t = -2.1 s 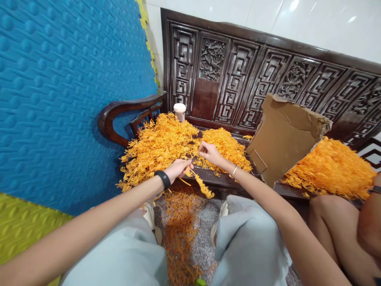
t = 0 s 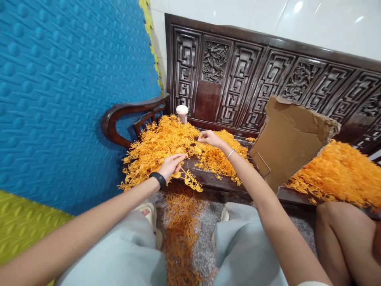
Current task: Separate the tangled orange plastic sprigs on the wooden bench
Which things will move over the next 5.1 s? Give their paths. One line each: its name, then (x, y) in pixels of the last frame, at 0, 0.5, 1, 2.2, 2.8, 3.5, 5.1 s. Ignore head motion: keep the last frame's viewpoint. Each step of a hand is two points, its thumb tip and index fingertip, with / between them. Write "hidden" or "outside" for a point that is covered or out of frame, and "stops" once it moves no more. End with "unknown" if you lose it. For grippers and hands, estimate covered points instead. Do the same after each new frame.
orange plastic branching sprig: (186, 175) (202, 190) (182, 179) (192, 173) (183, 174) (187, 173) (203, 188)
left hand: (187, 155)/(188, 156) (201, 169)/(203, 169) (178, 165)/(179, 165) (188, 159)/(189, 160) (180, 161)/(180, 163) (183, 159)/(183, 161) (202, 165)/(204, 169)
right hand: (197, 142)/(199, 141) (241, 138)/(241, 138) (228, 136)/(227, 133) (196, 145)/(195, 144) (236, 136)/(235, 136) (192, 140)/(193, 143) (237, 133)/(237, 132)

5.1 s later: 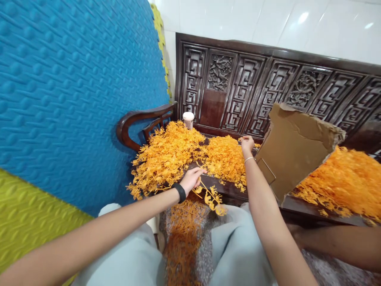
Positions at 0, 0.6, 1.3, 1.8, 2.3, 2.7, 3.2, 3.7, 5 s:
orange plastic branching sprig: (207, 191) (196, 176) (197, 173) (199, 180) (193, 174) (191, 169) (191, 171) (198, 169) (200, 158)
left hand: (206, 169)/(208, 173) (193, 162)/(196, 163) (192, 157)/(195, 158) (193, 161)/(196, 164) (187, 157)/(190, 159) (182, 155)/(186, 155) (184, 156)/(187, 156) (190, 156)/(193, 156) (198, 149)/(200, 148)
right hand: (242, 139)/(242, 138) (208, 136)/(207, 142) (202, 141)/(203, 143) unknown

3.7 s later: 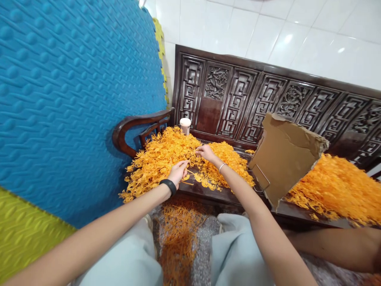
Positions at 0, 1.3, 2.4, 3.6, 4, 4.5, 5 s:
orange plastic branching sprig: (195, 176) (197, 165) (205, 199) (192, 171) (200, 173) (198, 187) (179, 172)
left hand: (188, 162)/(191, 162) (196, 155)/(197, 154) (206, 180)/(206, 183) (187, 158)/(190, 159) (198, 158)/(199, 160) (191, 166)/(195, 169) (178, 161)/(182, 162)
right hand: (196, 152)/(195, 155) (203, 143)/(201, 144) (236, 151)/(236, 150) (193, 155)/(193, 156) (196, 147)/(199, 149) (241, 150)/(242, 151) (223, 146)/(226, 142)

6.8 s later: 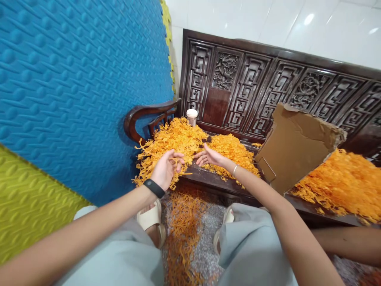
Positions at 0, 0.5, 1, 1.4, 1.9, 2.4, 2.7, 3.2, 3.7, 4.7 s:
orange plastic branching sprig: (167, 159) (189, 165) (195, 169) (202, 159) (207, 159) (220, 180) (211, 175) (193, 162) (187, 161) (191, 155)
left hand: (176, 149)/(184, 155) (189, 157)/(193, 165) (197, 155)/(203, 160) (200, 146)/(206, 150) (205, 143)/(211, 148) (226, 168)/(226, 184) (216, 165)/(215, 178) (198, 151)/(198, 161) (194, 149)/(195, 160) (195, 147)/(199, 149)
right hand: (203, 145)/(196, 158) (200, 148)/(200, 150) (208, 139)/(208, 141) (213, 130)/(211, 133) (219, 128)/(217, 130) (251, 135)/(249, 136) (244, 139)/(244, 139) (217, 138)/(214, 141) (208, 159)/(202, 160) (199, 148)/(197, 150)

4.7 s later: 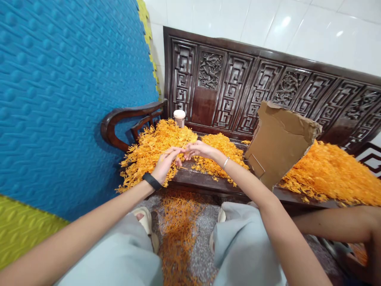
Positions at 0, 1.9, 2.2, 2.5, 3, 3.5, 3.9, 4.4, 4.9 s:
orange plastic branching sprig: (177, 159) (194, 166) (196, 180) (189, 179) (184, 178) (172, 180) (165, 174) (165, 172) (170, 175)
left hand: (181, 150)/(186, 151) (197, 155)/(197, 159) (200, 182)/(198, 190) (193, 186)/(194, 189) (188, 180)/(190, 180) (186, 178)/(193, 175) (175, 169)/(186, 166) (172, 166)/(184, 164) (182, 171)/(183, 171)
right hand: (186, 150)/(184, 153) (206, 138)/(209, 138) (240, 141)/(240, 141) (239, 141)/(239, 137) (240, 141)/(238, 142) (210, 142)/(205, 148) (200, 157)/(194, 151) (200, 156)/(197, 156) (205, 156)/(203, 156)

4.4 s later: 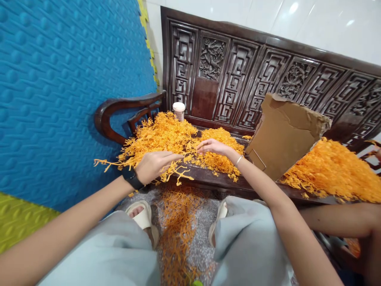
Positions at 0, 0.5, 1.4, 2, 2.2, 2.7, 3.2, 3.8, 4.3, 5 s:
orange plastic branching sprig: (164, 167) (169, 170) (186, 152) (188, 154) (167, 162) (147, 168) (149, 169) (164, 174) (166, 171) (174, 170)
left hand: (171, 160)/(183, 158) (181, 166)/(182, 166) (196, 144)/(196, 150) (199, 146)/(198, 154) (193, 154)/(192, 162) (172, 165)/(170, 167) (176, 168)/(173, 167) (184, 172)/(181, 171) (185, 168)/(181, 168) (192, 165)/(189, 164)
right hand: (201, 151)/(197, 150) (205, 151)/(203, 151) (205, 128)/(203, 128) (222, 124)/(219, 123) (236, 131)/(234, 131) (228, 133)/(229, 132) (228, 134)/(227, 132) (202, 155)/(194, 149) (204, 152)/(204, 151) (206, 134)/(206, 138)

